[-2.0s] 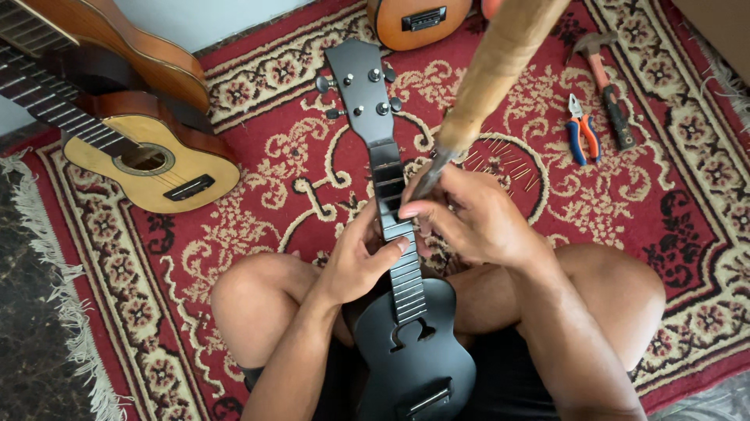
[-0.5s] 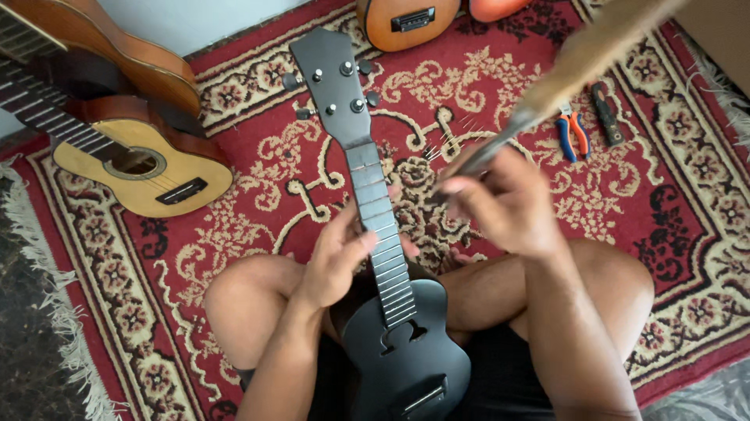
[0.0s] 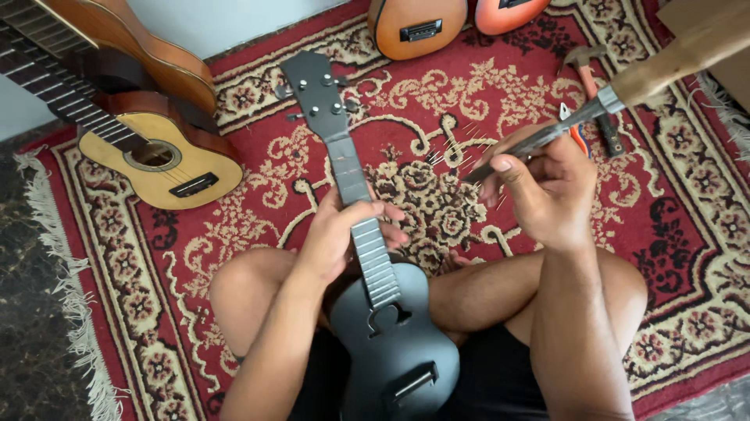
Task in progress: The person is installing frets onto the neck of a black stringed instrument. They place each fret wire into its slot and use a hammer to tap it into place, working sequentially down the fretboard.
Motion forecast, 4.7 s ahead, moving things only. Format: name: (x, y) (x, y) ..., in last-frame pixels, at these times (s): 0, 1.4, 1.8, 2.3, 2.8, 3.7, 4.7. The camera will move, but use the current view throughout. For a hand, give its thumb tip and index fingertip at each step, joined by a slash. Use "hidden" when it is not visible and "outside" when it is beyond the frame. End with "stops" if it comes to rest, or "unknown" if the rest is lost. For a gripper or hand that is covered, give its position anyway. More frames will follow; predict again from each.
black ukulele: (370, 246) (401, 249) stops
chisel with wooden handle: (629, 88) (469, 124) (451, 129) (443, 132) (447, 134) (455, 135) (457, 139)
left hand: (383, 208)/(377, 196) (409, 247)/(420, 191) (407, 249)/(414, 203) (405, 248)/(413, 202) (411, 247)/(417, 204) (403, 247)/(409, 206) (406, 247)/(412, 200)
right hand: (502, 157)/(503, 154) (413, 204)/(410, 199) (398, 214)/(395, 208) (395, 214)/(397, 211) (390, 214)/(390, 211) (391, 218)/(391, 212) (393, 220)/(391, 212)

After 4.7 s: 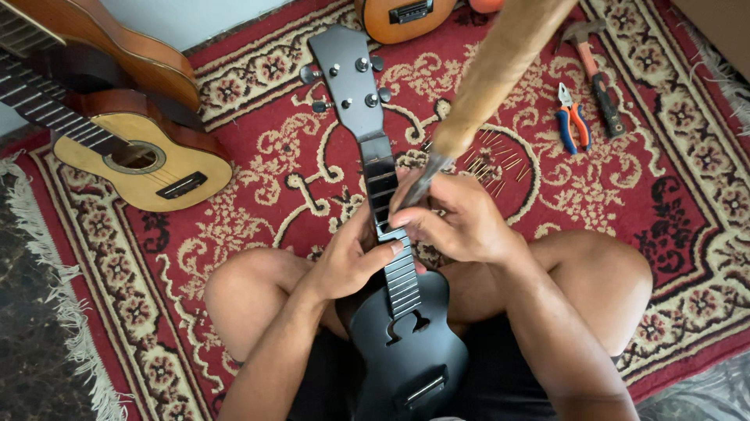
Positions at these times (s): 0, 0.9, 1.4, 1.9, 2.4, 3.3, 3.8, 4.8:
black ukulele: (397, 251) (396, 252) (398, 252) (401, 252) (400, 253) (379, 246) (385, 245) (386, 244)
chisel with wooden handle: (456, 131) (468, 130) (461, 133) (451, 141) (454, 141) (614, 169) (457, 360) (430, 360)
left hand: (404, 245)/(409, 196) (406, 248)/(410, 196) (411, 249)/(415, 197) (410, 248)/(415, 197) (415, 253)/(419, 201) (361, 227)/(386, 178) (363, 208)/(388, 178) (362, 201)/(387, 178)
right hand: (391, 220)/(388, 211) (403, 217)/(402, 208) (396, 219)/(396, 212) (392, 221)/(389, 213) (390, 226)/(387, 217) (455, 204)/(450, 200) (399, 280)/(386, 265) (392, 289)/(373, 267)

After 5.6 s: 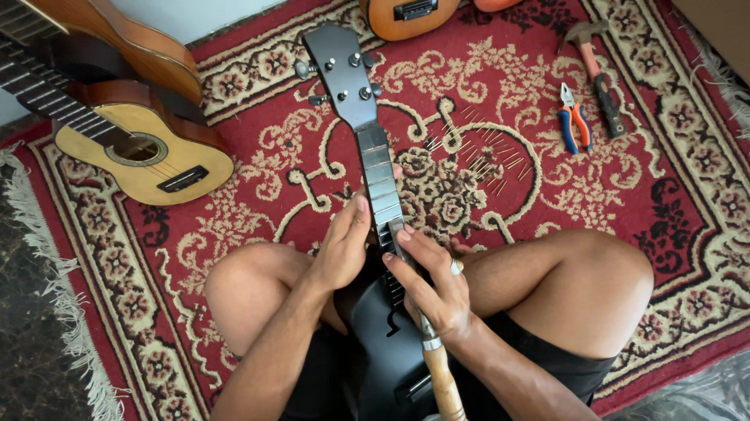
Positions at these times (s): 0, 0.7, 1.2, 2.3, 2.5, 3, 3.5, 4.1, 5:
chisel with wooden handle: (435, 355) (459, 344) (432, 357) (474, 309) (479, 342) (444, 357) (444, 359) (463, 356) (458, 353)
left hand: (365, 193)/(399, 169) (367, 199)/(388, 176) (363, 199)/(387, 176) (356, 197)/(389, 209) (358, 198)/(388, 215) (362, 195)/(392, 185) (360, 199)/(389, 219) (361, 195)/(386, 224) (360, 203)/(391, 202)
right hand: (407, 288)/(385, 262) (433, 251)/(419, 240) (392, 282)/(375, 270) (440, 236)/(424, 227) (432, 252)/(423, 243) (383, 273)/(381, 264) (392, 269)/(383, 258) (404, 263)/(400, 257) (403, 267)/(393, 258)

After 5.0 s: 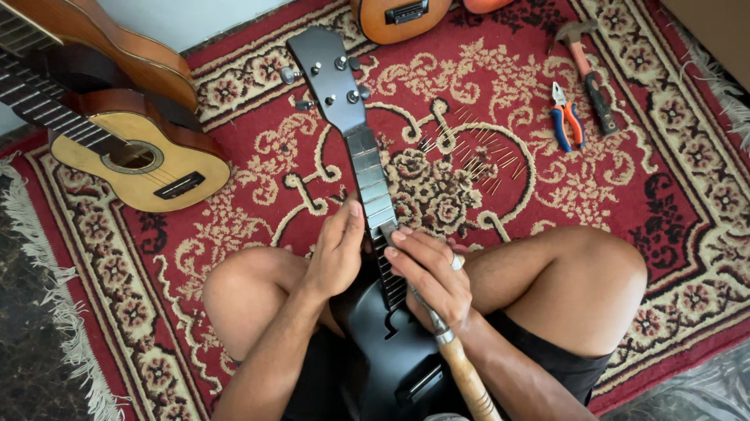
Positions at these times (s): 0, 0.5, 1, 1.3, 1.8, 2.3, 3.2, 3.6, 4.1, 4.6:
chisel with wooden handle: (451, 350) (465, 345) (441, 354) (445, 354) (455, 338) (498, 289) (446, 351) (441, 355) (452, 349) (467, 342)
left hand: (353, 205)/(384, 204) (350, 206)/(373, 228) (353, 195)/(382, 220) (349, 202)/(381, 219) (349, 194)/(385, 208) (374, 212)/(379, 183) (351, 204)/(374, 195) (353, 202)/(379, 190) (347, 209)/(373, 217) (340, 207)/(367, 227)
right hand: (396, 266)/(385, 258) (416, 259)/(404, 249) (380, 275)/(369, 266) (384, 271)/(375, 261) (401, 257)/(387, 246) (449, 212)/(449, 199) (378, 273)/(378, 261) (379, 275)/(375, 263) (390, 270)/(388, 257) (416, 252)/(410, 239)

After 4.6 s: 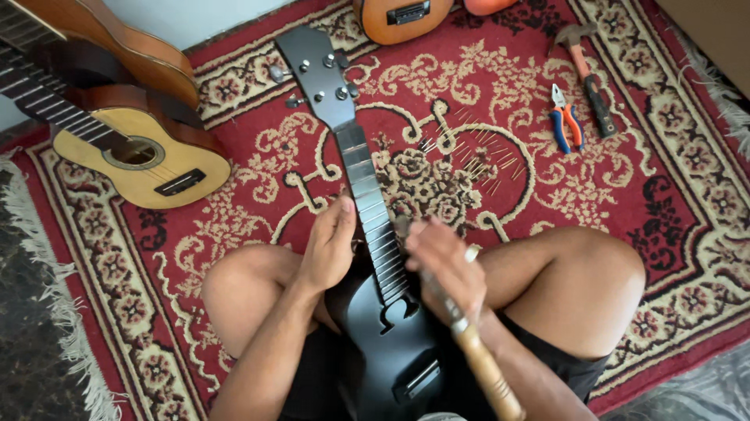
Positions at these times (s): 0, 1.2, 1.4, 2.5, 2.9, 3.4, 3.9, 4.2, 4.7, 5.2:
chisel with wooden handle: (466, 338) (445, 351) (445, 349) (440, 351) (433, 354) (460, 313) (452, 350) (445, 349) (463, 341) (489, 321)
left hand: (341, 203)/(368, 224) (348, 197)/(365, 232) (347, 198)/(364, 232) (345, 197)/(359, 234) (346, 197)/(361, 231) (341, 203)/(360, 232) (342, 197)/(355, 234) stops
right hand: (417, 248)/(411, 236) (385, 272)/(382, 257) (386, 271)/(382, 256) (379, 275)/(377, 262) (379, 272)/(373, 258) (420, 235)/(414, 223) (382, 276)/(380, 266) (379, 278)/(375, 265) (395, 275)/(388, 259) (440, 247)/(434, 227)

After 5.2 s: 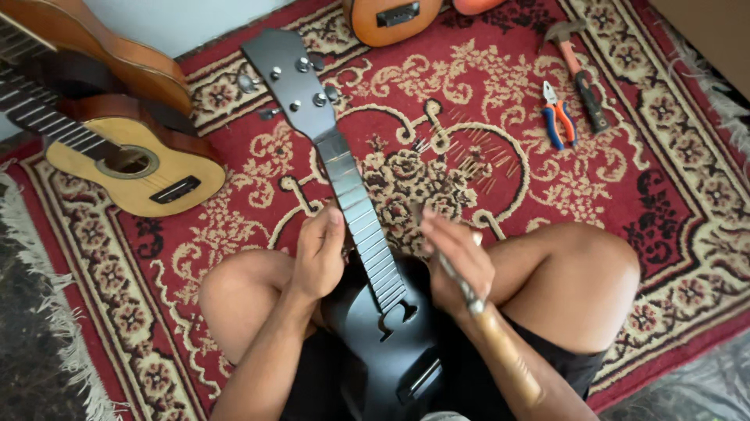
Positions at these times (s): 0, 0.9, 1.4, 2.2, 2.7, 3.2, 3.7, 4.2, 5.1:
black ukulele: (371, 243) (368, 238) (373, 243) (384, 234) stops
chisel with wooden handle: (484, 318) (459, 339) (536, 267) (500, 141) (557, 127) (503, 145) (479, 156) (457, 141) (445, 158)
left hand: (336, 202)/(351, 240) (331, 207)/(343, 242) (336, 199)/(362, 226) (387, 215)/(380, 168) (402, 222)/(403, 167) (394, 215)/(394, 166) (394, 215)/(395, 163) (391, 213)/(392, 160) (398, 228)/(396, 170)
right hand: (433, 246)/(427, 225) (387, 269)/(380, 255) (459, 204)/(454, 192) (404, 178)/(405, 164) (456, 163)/(466, 154) (426, 196)/(430, 177) (409, 207)/(408, 191) (390, 204)/(387, 189) (369, 208)/(371, 200)

